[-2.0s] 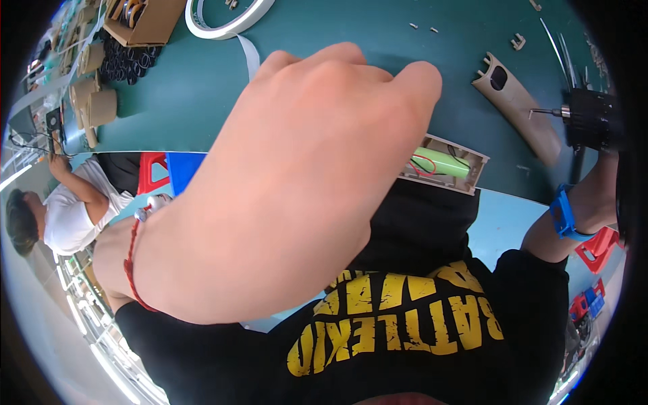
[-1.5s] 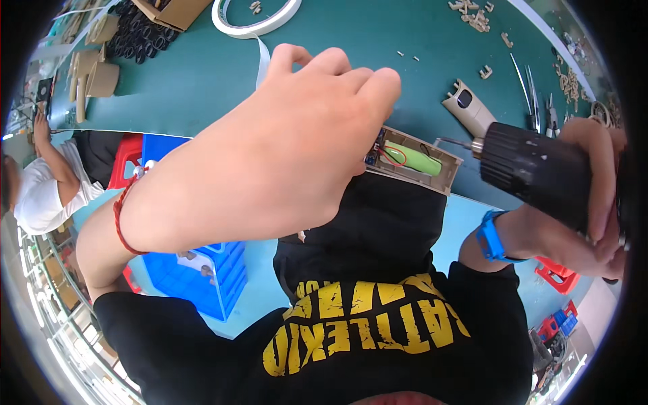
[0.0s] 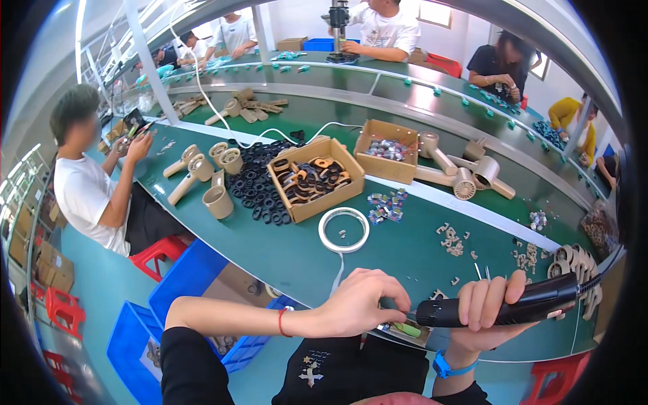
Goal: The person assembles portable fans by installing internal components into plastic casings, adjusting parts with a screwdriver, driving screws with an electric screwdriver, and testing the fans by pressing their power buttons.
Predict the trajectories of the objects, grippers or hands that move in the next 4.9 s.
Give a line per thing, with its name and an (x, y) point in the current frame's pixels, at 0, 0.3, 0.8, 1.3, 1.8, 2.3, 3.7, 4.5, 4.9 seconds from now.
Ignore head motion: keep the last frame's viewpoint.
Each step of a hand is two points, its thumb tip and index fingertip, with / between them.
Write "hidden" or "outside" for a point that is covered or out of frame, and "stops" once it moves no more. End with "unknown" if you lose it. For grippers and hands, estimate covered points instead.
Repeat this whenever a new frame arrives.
beige handle cover: (437, 297) (437, 297) (437, 297) (437, 297) (437, 297) (437, 297) (437, 297) (437, 315) (471, 304)
black electric screwdriver: (498, 305) (503, 299) (458, 289) (432, 306) (420, 300) (405, 299) (540, 286) (512, 288) (512, 288)
left hand: (402, 324)/(404, 312) (389, 330)/(402, 304) (384, 333)/(394, 313) (382, 331)/(390, 311) (384, 332)/(393, 310) (384, 332)/(393, 309) (377, 329)/(391, 310) (369, 329)/(388, 310) (370, 331)/(391, 309)
right hand: (545, 303)/(511, 298) (550, 314)/(507, 300) (535, 318)/(505, 310) (492, 333)/(487, 325) (474, 320)/(463, 323) (464, 306)/(460, 307) (557, 275)/(565, 268) (447, 330)/(442, 310) (477, 310)/(473, 299)

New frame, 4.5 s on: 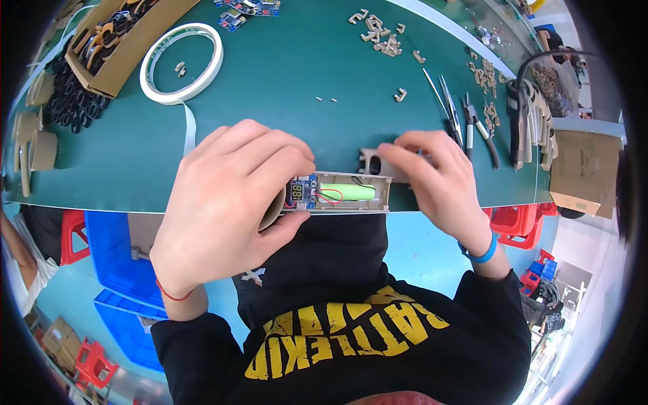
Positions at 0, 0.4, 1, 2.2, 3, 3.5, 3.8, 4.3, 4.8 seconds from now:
beige handheld fan body: (304, 192) (303, 192) (327, 190) (304, 192) (314, 184) (338, 162) (257, 142) (342, 104) (337, 109)
beige handle cover: (390, 165) (443, 143) (439, 151) (343, 195) (370, 206) (386, 210) (319, 196) (341, 157) (334, 164)
small beige button piece: hidden hidden hidden hidden hidden hidden hidden (428, 138) (388, 129)
left hand: (282, 212)/(299, 176) (284, 214)/(304, 173) (302, 209)/(322, 173) (326, 226)/(330, 139) (338, 222)/(272, 96) (371, 216)/(240, 57) (299, 167)/(300, 111) (361, 140)/(364, 109) (361, 166)/(354, 102)
right hand: (401, 174)/(388, 146) (443, 143)/(431, 126) (429, 133)/(421, 134) (328, 215)/(322, 168) (365, 232)/(372, 192) (375, 209)/(360, 186) (365, 189)/(354, 163) (426, 142)/(415, 121) (403, 139)/(396, 114)

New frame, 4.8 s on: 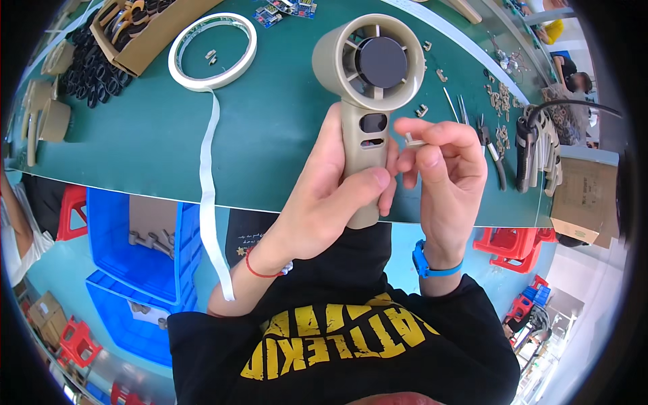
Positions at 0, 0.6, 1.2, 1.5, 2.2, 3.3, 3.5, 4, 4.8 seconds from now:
beige handheld fan body: (368, 116) (378, 117) (387, 127) (386, 136) (378, 136) (328, 146) (281, 207) (383, 283) (346, 276)
beige handle cover: (367, 167) (379, 167) (382, 170) (380, 172) (369, 177) (362, 192) (342, 224) (387, 284) hidden
black electric screwdriver: (524, 150) (524, 150) (524, 150) (524, 150) (524, 150) (524, 150) (524, 150) (524, 150) (573, 150)
small beige button piece: (414, 142) (398, 144) (392, 155) (389, 163) hidden hidden hidden hidden hidden
left hand: (385, 173)/(384, 112) (390, 173)/(393, 108) (394, 180)/(395, 117) (396, 176)/(390, 121) (381, 167)/(391, 119) (359, 184)/(368, 122) (357, 257)/(351, 169) (385, 306)/(389, 249) (365, 287)/(353, 294)
right hand: (426, 152)/(423, 128) (405, 155)/(408, 138) (398, 161)/(408, 144) (391, 164)/(416, 126) (395, 177)/(412, 124) (396, 211)/(415, 155) (353, 264)/(356, 195) (393, 313)/(390, 278) (596, 143)/(593, 100)

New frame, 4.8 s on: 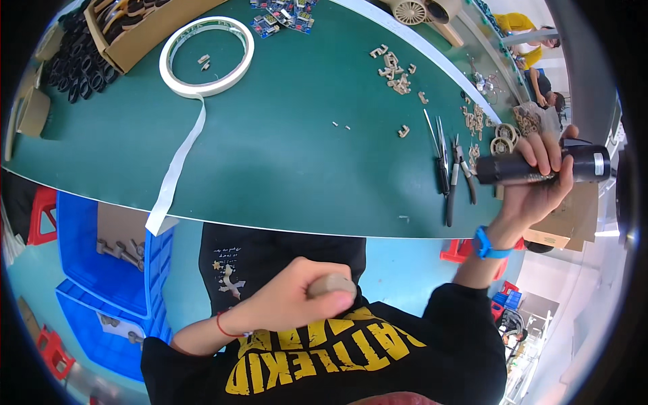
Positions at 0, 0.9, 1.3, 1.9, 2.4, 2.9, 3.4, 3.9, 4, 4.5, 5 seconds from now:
beige handheld fan body: (330, 288) (317, 251) (341, 264) (335, 273) (339, 281) (341, 280) (317, 262) (296, 255) (294, 249) (314, 265) (323, 267)
black electric screwdriver: (542, 166) (505, 170) (500, 216) (519, 247) (499, 266) (497, 252) (477, 174) (479, 164) (487, 194) (487, 231) (487, 234)
tiny silver screw: (348, 128) (378, 196) (382, 249) (393, 256) (380, 270) hidden hidden hidden hidden hidden hidden
tiny silver screw: (335, 124) (335, 124) (335, 124) (335, 124) (335, 124) (335, 124) (335, 124) (340, 143) (349, 176) (359, 235) (360, 237)
left hand: (350, 298)/(337, 305) (359, 259)/(359, 222) (384, 267)/(386, 246) (382, 286)/(369, 250) (382, 287)/(363, 264) (387, 287)/(364, 269) (353, 269)/(332, 263) (338, 251)/(330, 236) (335, 241)/(328, 207) (347, 250)/(351, 236) (350, 250)/(355, 242)
right hand: (565, 161)/(565, 123) (567, 167)/(569, 124) (574, 219)/(573, 163) (581, 236)/(573, 233) (566, 251)/(558, 245) (558, 269)/(551, 262) (537, 171)/(551, 136) (525, 150)/(539, 108) (553, 191)/(565, 147) (564, 239)/(575, 184) (558, 245)/(571, 191)

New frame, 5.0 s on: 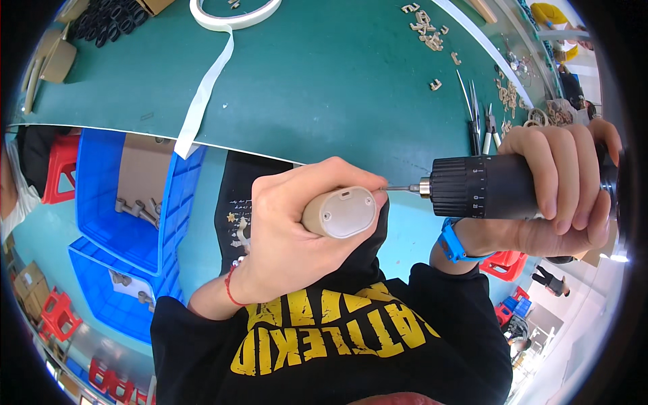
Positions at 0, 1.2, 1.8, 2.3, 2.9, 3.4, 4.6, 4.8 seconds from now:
beige handheld fan body: (338, 213) (352, 229) (295, 223) (304, 98) (399, 165) (538, 275) hidden hidden
beige handle cover: hidden hidden hidden (241, 88) (365, 198) hidden hidden hidden
black electric screwdriver: (526, 186) (523, 223) (532, 230) (549, 167) (556, 165) stops
beige handle cover: hidden (106, 64) (106, 64) (106, 64) (106, 64) (106, 64) (119, 69) (303, 143)
tiny silver screw: (384, 188) (385, 230) hidden hidden hidden hidden hidden hidden
left hand: (370, 198)/(376, 187) (402, 253)/(375, 221) (405, 243)/(384, 213) (157, 83)/(190, 27) (353, 229)/(333, 184) (345, 209)/(351, 201) (118, 99)/(106, 61) (239, 131)/(278, 96)
right hand: (599, 215)/(610, 154) (599, 255)/(601, 240) (585, 242)/(593, 187) (536, 159)/(548, 157) (436, 189)/(356, 134) (537, 291)/(540, 236) (525, 247)/(528, 230) (464, 183)/(423, 116)

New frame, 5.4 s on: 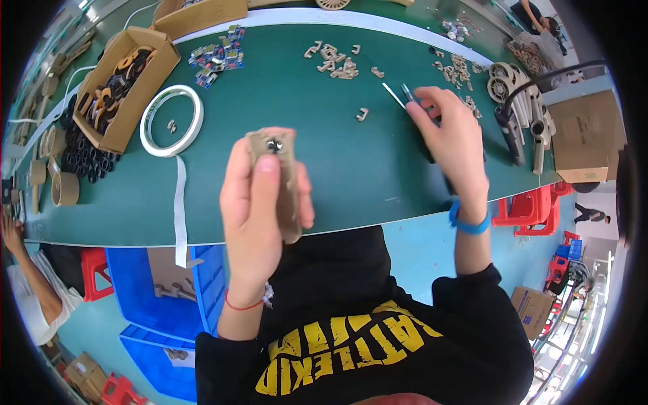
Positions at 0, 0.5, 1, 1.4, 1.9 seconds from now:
beige handle cover: (277, 182) (296, 159) (301, 154) (297, 160) (301, 165)
metal tweezers: (413, 101) (370, 156) (322, 153) (321, 158) (320, 162)
left hand: (268, 155)/(289, 135) (293, 152)/(300, 124) (301, 155)/(303, 127) (296, 158)/(301, 133) (299, 165)/(298, 134)
right hand: (413, 109)/(417, 98) (356, 157)/(345, 142) (326, 167)/(319, 148) (332, 169)/(327, 161) (320, 178)/(325, 172)

